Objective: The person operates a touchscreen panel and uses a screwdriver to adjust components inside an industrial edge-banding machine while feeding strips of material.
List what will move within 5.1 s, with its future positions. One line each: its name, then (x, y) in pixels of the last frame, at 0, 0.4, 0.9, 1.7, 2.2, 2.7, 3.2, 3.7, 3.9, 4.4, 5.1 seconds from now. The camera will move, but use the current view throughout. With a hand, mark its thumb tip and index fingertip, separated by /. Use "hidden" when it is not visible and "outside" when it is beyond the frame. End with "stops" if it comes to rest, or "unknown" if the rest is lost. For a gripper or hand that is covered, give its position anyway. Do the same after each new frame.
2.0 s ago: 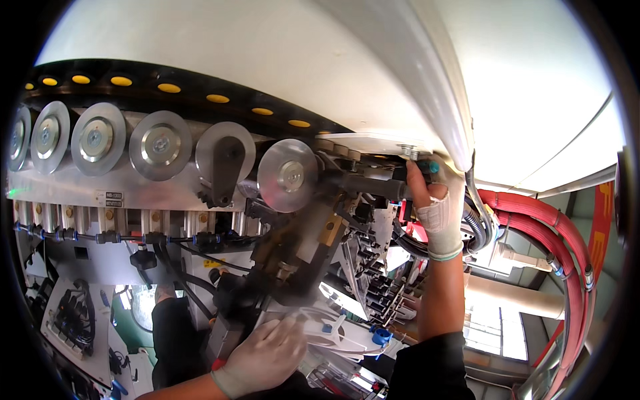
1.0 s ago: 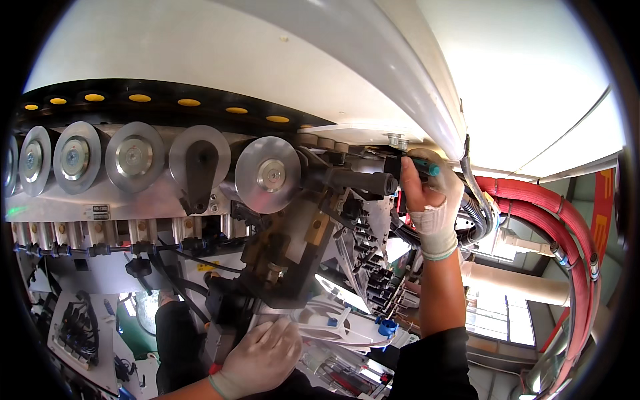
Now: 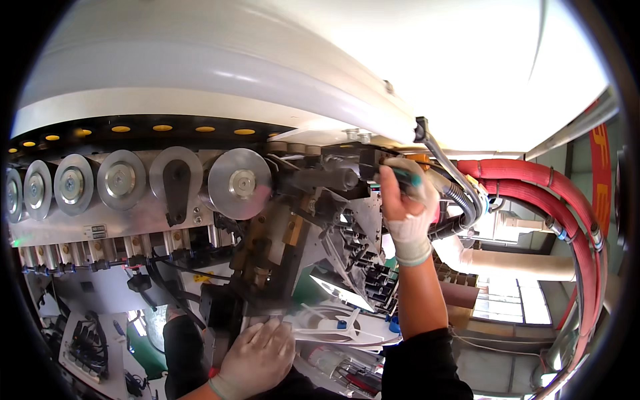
screwdriver with black and teal handle: (396, 174) (434, 294) (333, 322) (270, 236) hidden hidden hidden hidden hidden hidden hidden
left hand: (291, 353)/(288, 338) (279, 343)/(280, 329) (258, 326)/(260, 313) (236, 324)/(239, 306) (251, 310)/(241, 294) (395, 331)/(397, 329) (414, 328)/(413, 327) (418, 341)/(421, 340) stops
right hand: (382, 175)/(388, 168) (449, 313)/(449, 292) (344, 338)/(335, 325) (262, 245)/(257, 237) (298, 329)/(296, 323) (310, 326)/(305, 326) (305, 356)/(304, 357) (307, 336)/(307, 336) (322, 339)/(318, 339) (316, 338)/(312, 336) (334, 339)/(330, 338)

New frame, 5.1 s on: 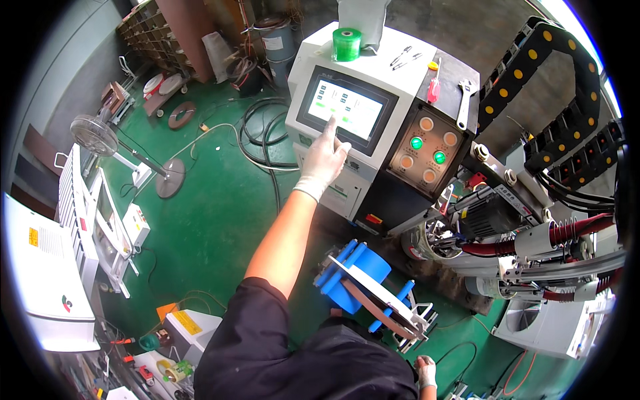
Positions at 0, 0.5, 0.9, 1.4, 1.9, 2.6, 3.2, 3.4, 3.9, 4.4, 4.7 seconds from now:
brown edge-banding strip: (375, 310) (375, 310) (375, 310) (398, 299) (421, 305) (436, 314) (412, 375) (413, 395) outside outside outside
left hand: (344, 147)/(334, 116) (288, 271)/(291, 275) (331, 384)/(325, 378) outside outside outside outside outside outside outside outside
right hand: (417, 358)/(416, 357) (425, 344)/(425, 343) (429, 315)/(426, 307) (410, 323)/(409, 306) (432, 324)/(429, 316) (445, 331)/(441, 324) (414, 386)/(411, 383) outside outside outside outside

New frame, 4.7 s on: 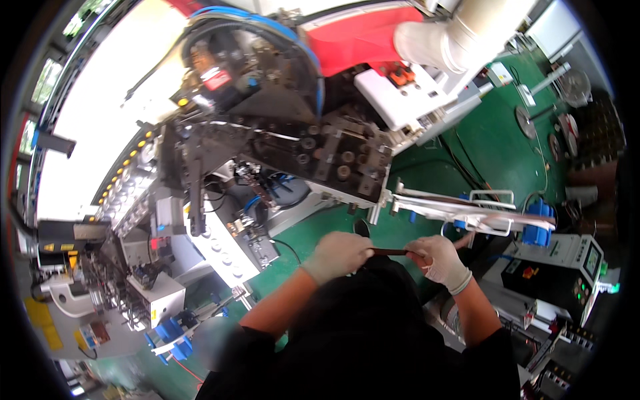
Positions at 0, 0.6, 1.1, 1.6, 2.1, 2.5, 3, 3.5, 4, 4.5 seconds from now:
brown edge-banding strip: (395, 252) (440, 200) (437, 177) (406, 184) (402, 181) (403, 179) (401, 170) (397, 167) (420, 171) (412, 163)
short white edge-banding strip: (280, 136) (280, 136) (280, 136) (280, 136) (241, 129) (236, 126) (254, 114) (268, 117) (302, 265) (299, 190)
left hand: (371, 253)/(367, 251) (399, 208)/(400, 201) (311, 174)/(310, 166) (325, 205)/(318, 204) (285, 153)/(287, 141) (286, 146)/(285, 144) (305, 115)/(301, 115) (93, 79)/(118, 98) (214, 253)/(211, 245) (280, 179)/(276, 172)
right hand: (409, 257)/(407, 252) (442, 220)/(440, 212) (444, 196)/(438, 189) (420, 192)/(414, 186) (414, 191)/(409, 183) (412, 193)/(407, 184) (411, 188)/(404, 181) (410, 185)/(401, 177) (422, 201)/(417, 188) (413, 188)/(412, 185)

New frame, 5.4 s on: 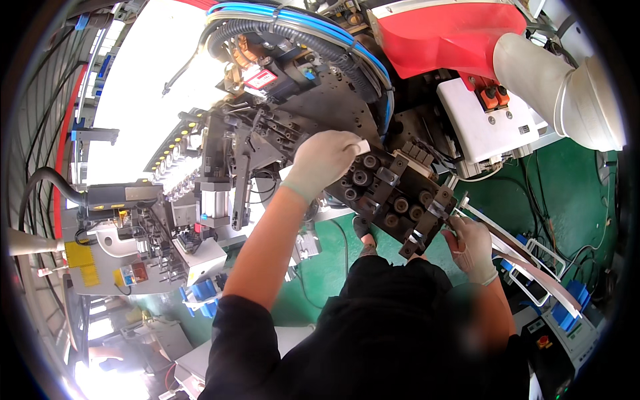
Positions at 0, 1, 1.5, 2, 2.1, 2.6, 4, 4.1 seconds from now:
brown edge-banding strip: (450, 228) (470, 242) (460, 233) (485, 270) stops
short white edge-banding strip: (358, 149) (302, 173) (224, 215) (236, 215) (238, 217) (243, 217) (382, 272) (383, 276)
left hand: (355, 155)/(355, 152) (292, 172)/(295, 176) (211, 214)/(221, 220) (205, 199)/(211, 204) (207, 200)/(211, 207) (216, 205)/(217, 207) (256, 199)/(253, 188) (256, 197)/(253, 187)
right hand: (445, 233)/(451, 221) (484, 255)/(487, 249) (475, 240)/(479, 231) (451, 252)/(456, 244) (423, 248)/(424, 246) (407, 215)/(400, 217) (379, 299)/(384, 301) (381, 301)/(386, 303)

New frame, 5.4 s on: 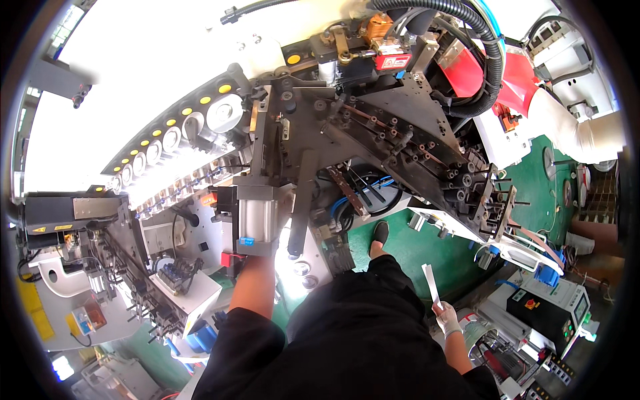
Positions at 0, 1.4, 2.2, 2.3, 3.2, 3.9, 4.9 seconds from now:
short white edge-banding strip: (432, 286) (436, 273) (444, 275) (443, 274) (430, 255) (411, 257) (200, 269)
left hand: (281, 197)/(274, 184) (280, 205)/(271, 192) (283, 203)/(272, 191) (283, 201)/(273, 190) (290, 196)/(280, 183) (303, 238)/(290, 221) (243, 274)/(254, 268)
right hand: (431, 306)/(434, 305) (439, 298)/(439, 297) (451, 295)/(449, 297) (449, 299)/(451, 297) (441, 279)/(442, 276) (425, 276)/(425, 275) (345, 258)/(343, 250)

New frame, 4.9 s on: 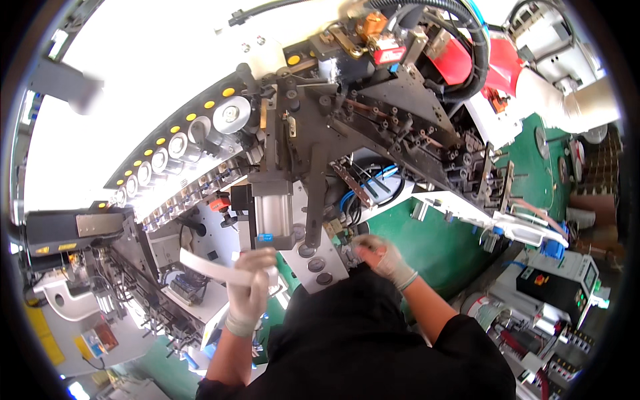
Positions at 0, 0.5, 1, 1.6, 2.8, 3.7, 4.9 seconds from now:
screwdriver with black and teal handle: (378, 182) (378, 182) (378, 188) (372, 190) (552, 158) (325, 29) (327, 15)
short white edge-banding strip: (218, 271) (237, 208) (238, 206) (240, 203) (278, 193) hidden hidden
left hand: (262, 271)/(273, 264) (265, 230)/(265, 236) (267, 227)/(267, 234) (266, 226)/(268, 232) (295, 226)/(294, 222) (326, 249)/(326, 237) (329, 250)/(339, 240)
right hand: (358, 249)/(355, 242) (380, 200)/(383, 189) (369, 197)/(368, 191) (372, 194)/(363, 182) (595, 199)/(578, 174) (333, 19)/(337, 9) (311, 28)/(320, 21)

